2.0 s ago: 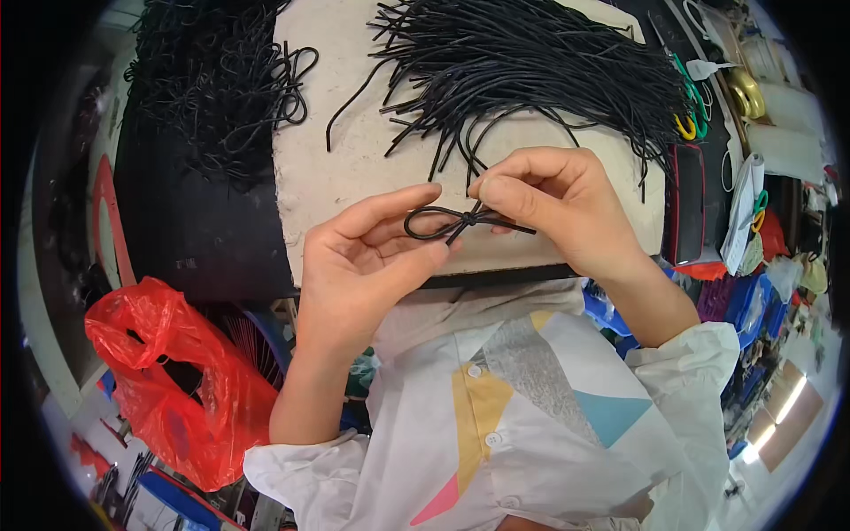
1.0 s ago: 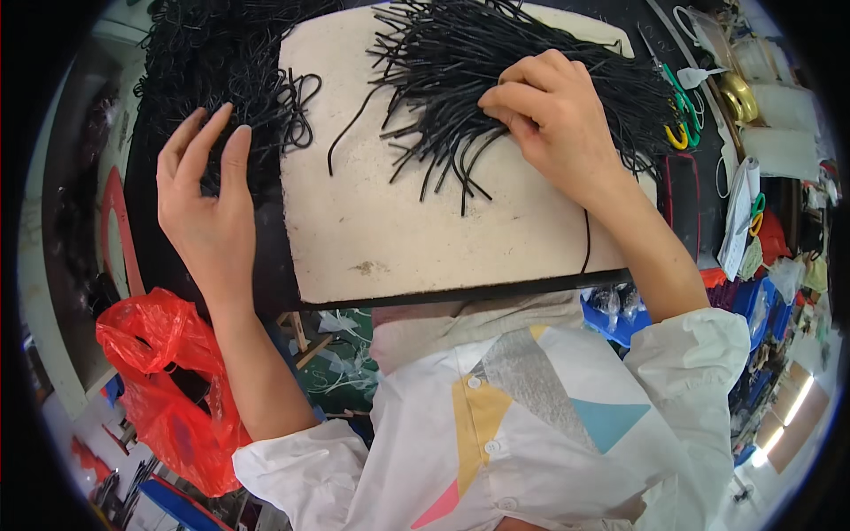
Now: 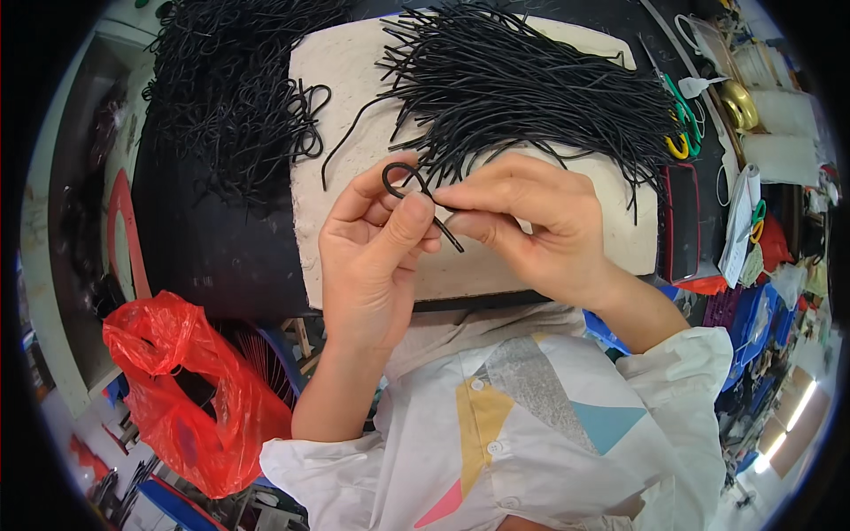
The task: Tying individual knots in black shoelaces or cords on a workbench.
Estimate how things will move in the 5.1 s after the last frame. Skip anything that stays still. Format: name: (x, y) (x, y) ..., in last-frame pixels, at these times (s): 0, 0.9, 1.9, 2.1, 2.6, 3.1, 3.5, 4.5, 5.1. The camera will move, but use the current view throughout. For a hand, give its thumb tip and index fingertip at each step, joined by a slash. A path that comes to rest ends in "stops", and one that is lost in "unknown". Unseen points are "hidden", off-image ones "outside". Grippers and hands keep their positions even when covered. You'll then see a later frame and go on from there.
black cord: (428, 194) (462, 230) (477, 275) (453, 271) (458, 255) (454, 262) (471, 295) (452, 247) (457, 265)
left hand: (416, 200)/(408, 156) (428, 247)/(427, 221) (477, 293)/(476, 281) (444, 277)/(446, 260) (450, 268)/(455, 253) (442, 268)/(444, 254) (442, 279)/(440, 265) (433, 265)/(437, 258) (435, 265)/(436, 249)
right hand: (459, 222)/(451, 199) (493, 239)/(485, 225) (441, 237)/(403, 187) (474, 172)/(465, 152) (468, 253)/(463, 244) (468, 248)/(465, 238) (484, 273)/(470, 273) (479, 241)/(469, 220) (482, 262)/(472, 232)

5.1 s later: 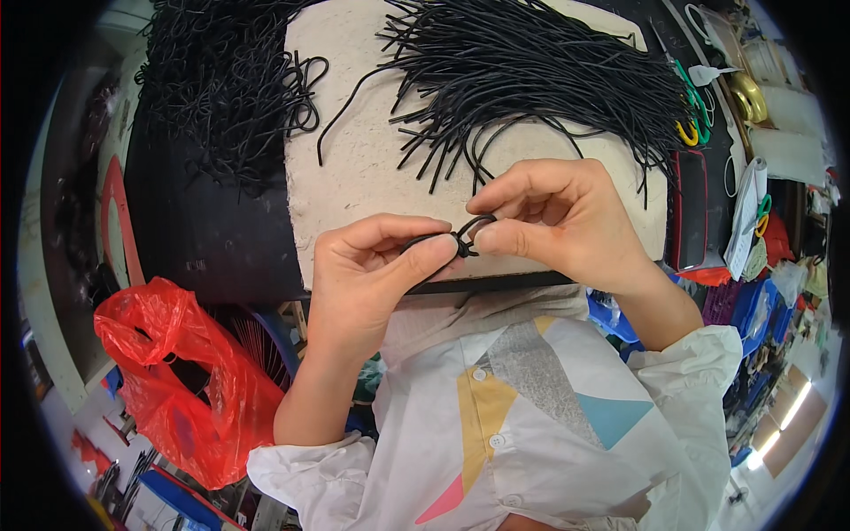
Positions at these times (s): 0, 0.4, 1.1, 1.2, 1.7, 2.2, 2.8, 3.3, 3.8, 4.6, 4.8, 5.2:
black cord: (464, 244) (463, 245) (445, 224) (447, 222) (453, 225) (447, 224) (459, 236) (451, 229) (449, 230) (468, 224) (466, 216) (463, 203)
left hand: (439, 244)/(441, 226) (444, 245)/(446, 229) (410, 215)/(419, 203) (422, 215)/(426, 205) (436, 236)/(439, 208) (429, 222)/(430, 211) (441, 233)/(446, 217) (435, 230)/(437, 215) (425, 223)/(431, 215) (449, 236)/(440, 196) (444, 231)/(438, 199) (431, 217)/(428, 195)
right hand: (490, 241)/(480, 209) (490, 230)/(479, 218) (472, 239)/(477, 238) (476, 238)/(481, 236) (482, 229)/(484, 222) (473, 232)/(484, 227) (477, 216)/(470, 216) (471, 235)/(472, 232) (476, 235)/(493, 231) (475, 237)/(468, 216) (466, 236)/(465, 210) (479, 217)/(472, 198)

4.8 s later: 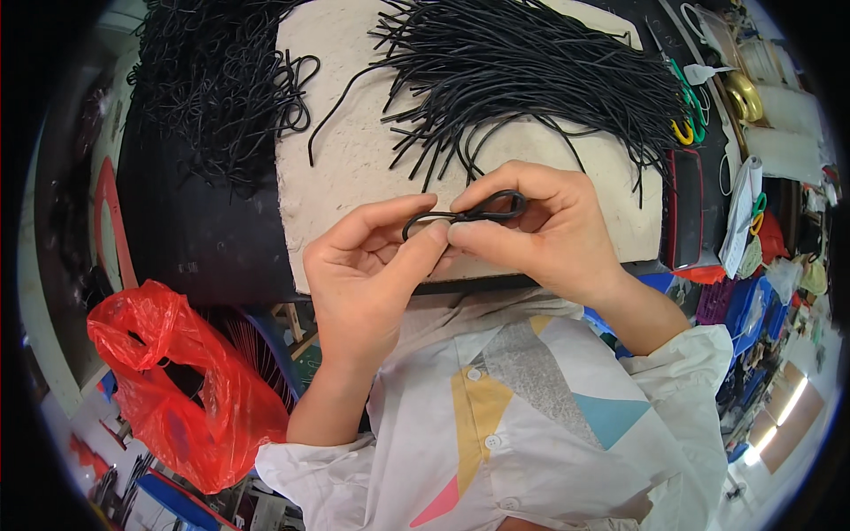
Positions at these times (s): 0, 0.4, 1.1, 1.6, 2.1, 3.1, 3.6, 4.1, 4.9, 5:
black cord: (458, 216) (455, 204) (450, 222) (470, 248) hidden hidden hidden hidden hidden hidden
black cord: hidden hidden hidden hidden (498, 105) (450, 190) (479, 176) (434, 225) (465, 237) (466, 242)
left hand: (436, 232)/(430, 200) (423, 218)/(421, 196) (428, 228)/(429, 205) (445, 242)/(455, 239) (353, 148)/(349, 120) (421, 210)/(416, 178) (436, 214)/(427, 183) (480, 260)/(471, 249) (457, 249)/(463, 235) (464, 260)/(469, 243)
right hand: (459, 237)/(458, 211) (472, 218)/(465, 199) (489, 192)/(472, 200) (477, 220)/(469, 225) (506, 105)/(506, 93) (492, 204)/(483, 196) (487, 199)/(498, 179) (440, 220)/(415, 159) (473, 234)/(465, 206) (471, 241)/(463, 220)

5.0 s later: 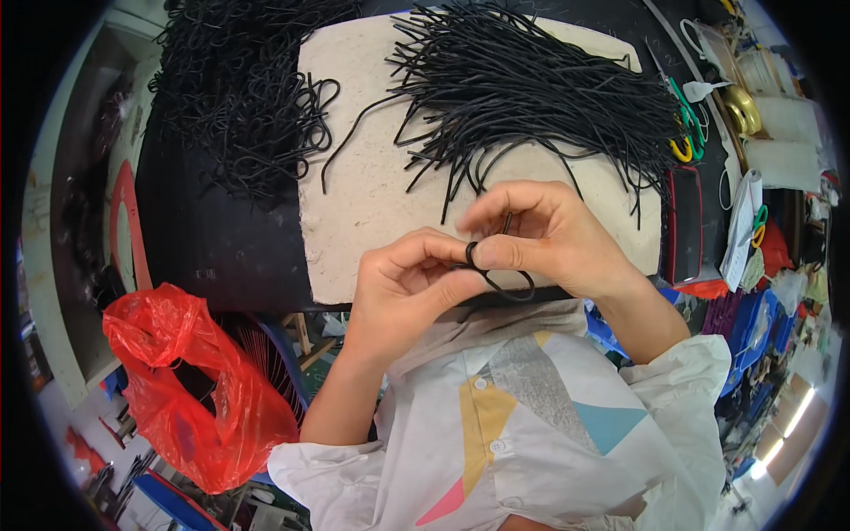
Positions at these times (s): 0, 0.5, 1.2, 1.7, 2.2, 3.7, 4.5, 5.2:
black cord: (474, 258) (472, 258) (457, 232) (479, 248) (476, 257) (450, 249) (488, 273) (491, 243)
left hand: (472, 274)/(477, 258) (463, 269)/(463, 253) (438, 243)/(439, 241) (454, 262)/(455, 246) (453, 255)/(457, 238) (408, 230)/(420, 232) (477, 278)/(480, 274) (467, 269)/(474, 245)
right hand: (479, 256)/(471, 237) (481, 252)/(484, 241) (502, 241)/(496, 231) (497, 229)/(486, 209) (489, 240)/(485, 219) (479, 260)/(487, 254) (485, 250)/(485, 264) (499, 248)/(494, 233)

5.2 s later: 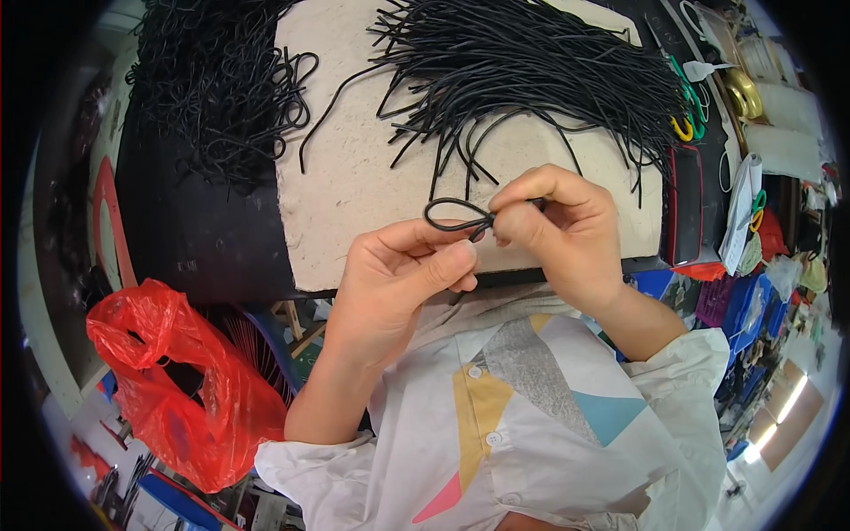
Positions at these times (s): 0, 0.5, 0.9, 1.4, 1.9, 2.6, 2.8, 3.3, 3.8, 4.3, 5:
black cord: (486, 220) (479, 232) (471, 226) (465, 218) (471, 236) hidden hidden hidden hidden hidden hidden
black cord: (345, 82) (345, 82) (345, 82) (345, 82) (345, 82) (336, 90) (327, 113) (399, 181) (417, 182) (434, 194) (431, 191)
left hand: (459, 250)/(466, 223) (452, 269)/(464, 237) (431, 241)/(443, 219) (426, 225)/(419, 189) (456, 242)/(462, 229) (306, 132)/(296, 112) (319, 154)/(313, 136) (381, 201)/(376, 147) (363, 205)/(355, 177) (420, 223)/(415, 194) (408, 198)/(413, 180)
right hand: (495, 226)/(488, 210) (478, 248)/(477, 232) (484, 222)/(477, 230) (506, 188)/(493, 219) (489, 226)/(486, 235) (372, 83)/(356, 73) (372, 112)/(347, 94) (421, 202)/(409, 176) (474, 234)/(476, 217) (456, 175)/(474, 149) (464, 233)/(461, 224)

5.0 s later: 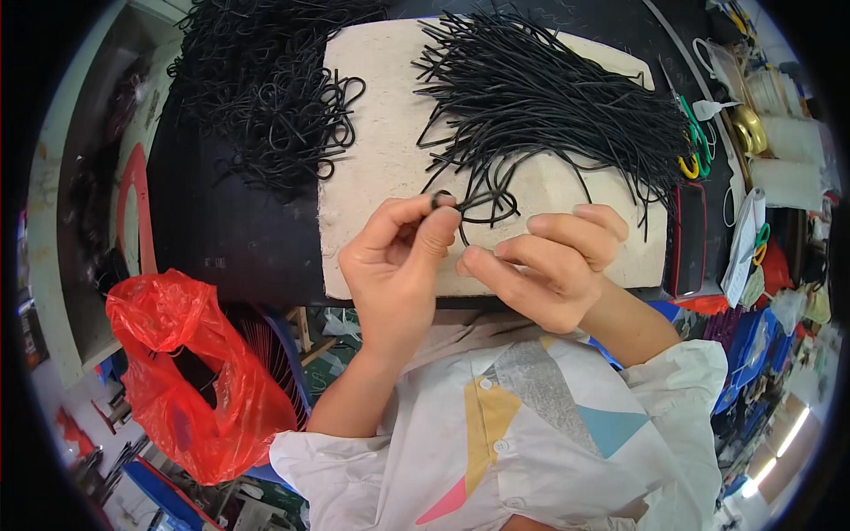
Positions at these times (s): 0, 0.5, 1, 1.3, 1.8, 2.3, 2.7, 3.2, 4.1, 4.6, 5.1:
black cord: (465, 216) (483, 251) (484, 247) (480, 241) (483, 254) (490, 258) (489, 258) (483, 243) (474, 249) (494, 251) (501, 246)
left hand: (444, 221)/(450, 206) (471, 256)/(470, 234) (467, 263)/(458, 249) (451, 243)/(452, 232) (459, 247)/(462, 237) (472, 262)/(476, 245) (473, 262)/(473, 244) (461, 247)/(461, 228) (440, 232)/(452, 235) (457, 232)/(462, 216) (470, 264)/(467, 229)
right hand: (490, 255)/(490, 246) (495, 237)/(484, 226) (505, 248)/(499, 234) (508, 249)/(502, 233) (510, 245)/(501, 222) (517, 250)/(504, 231) (517, 248)/(505, 234) (501, 257)/(497, 241) (510, 268)/(514, 261) (514, 257)/(503, 237) (514, 240)/(503, 244)

